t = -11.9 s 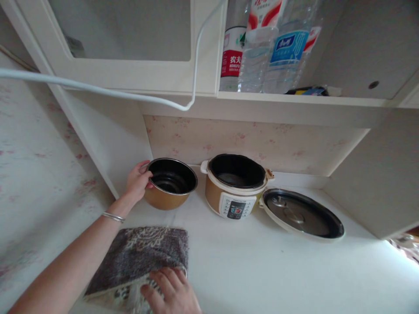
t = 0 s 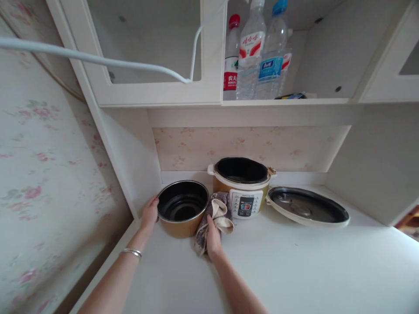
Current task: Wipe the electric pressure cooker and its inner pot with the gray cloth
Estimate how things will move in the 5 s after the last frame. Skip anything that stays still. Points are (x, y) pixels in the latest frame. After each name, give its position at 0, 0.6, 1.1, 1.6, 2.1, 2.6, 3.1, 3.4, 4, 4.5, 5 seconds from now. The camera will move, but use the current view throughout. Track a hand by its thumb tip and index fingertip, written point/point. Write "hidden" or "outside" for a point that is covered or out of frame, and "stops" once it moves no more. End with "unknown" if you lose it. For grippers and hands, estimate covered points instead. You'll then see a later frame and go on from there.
gold inner pot with black lining: (183, 208) (186, 208) (188, 203) (189, 203) (189, 202) (189, 202) (190, 204) (189, 202) (189, 202) (188, 201) (191, 197)
left hand: (159, 199)/(160, 195) (173, 223)/(165, 215) (179, 213)/(179, 214) (174, 211)/(179, 205) (189, 222)/(193, 215) (172, 213)/(175, 208) (173, 213)/(179, 204) (171, 212)/(174, 208) (170, 208)/(172, 205) (178, 211)/(182, 202) (190, 217)/(188, 216)
right hand: (210, 215)/(211, 210) (212, 216)/(212, 211) (208, 218)/(207, 215) (209, 218)/(208, 216) (210, 217)/(211, 214) (209, 218)/(208, 218) (209, 218)/(211, 219) (206, 220)/(209, 217) (207, 220)/(208, 216) (204, 221)/(205, 218) (204, 220)/(204, 217)

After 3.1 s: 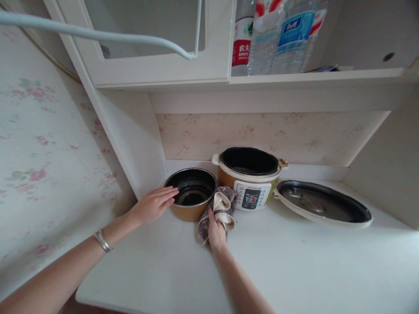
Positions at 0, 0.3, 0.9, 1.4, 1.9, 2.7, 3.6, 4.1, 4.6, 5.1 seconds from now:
left hand: (174, 202)/(180, 193) (172, 201)/(176, 197) (171, 196)/(174, 194) (179, 200)/(183, 191) (191, 207)/(190, 205) unknown

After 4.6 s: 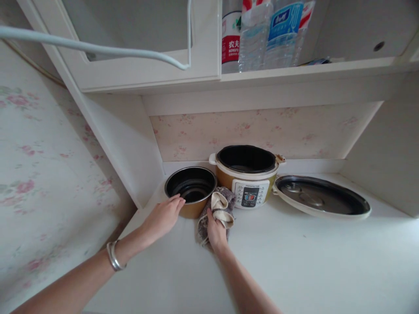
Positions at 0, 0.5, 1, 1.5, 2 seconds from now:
gray patterned cloth: (217, 213) (217, 213) (216, 215) (194, 237) (234, 244)
left hand: (183, 202)/(185, 201) (174, 200)/(176, 200) (168, 202)/(171, 195) (176, 204)/(175, 197) (229, 247)/(233, 228)

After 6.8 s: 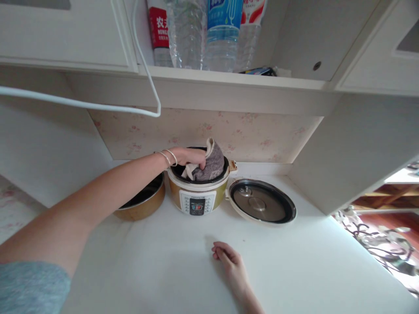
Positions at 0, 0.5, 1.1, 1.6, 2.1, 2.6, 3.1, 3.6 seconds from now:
gold inner pot with black lining: (140, 200) (140, 200) (140, 200) (140, 200) (133, 193) (117, 191) (170, 137) (200, 155)
gray patterned cloth: (206, 162) (223, 206) (254, 284) stops
right hand: (218, 247)/(212, 246) (206, 264)/(201, 263) (202, 275)/(195, 274) (174, 247)/(172, 245) (151, 193)/(157, 191) (142, 195)/(141, 192) (194, 144)/(195, 140) (220, 157)/(221, 158)

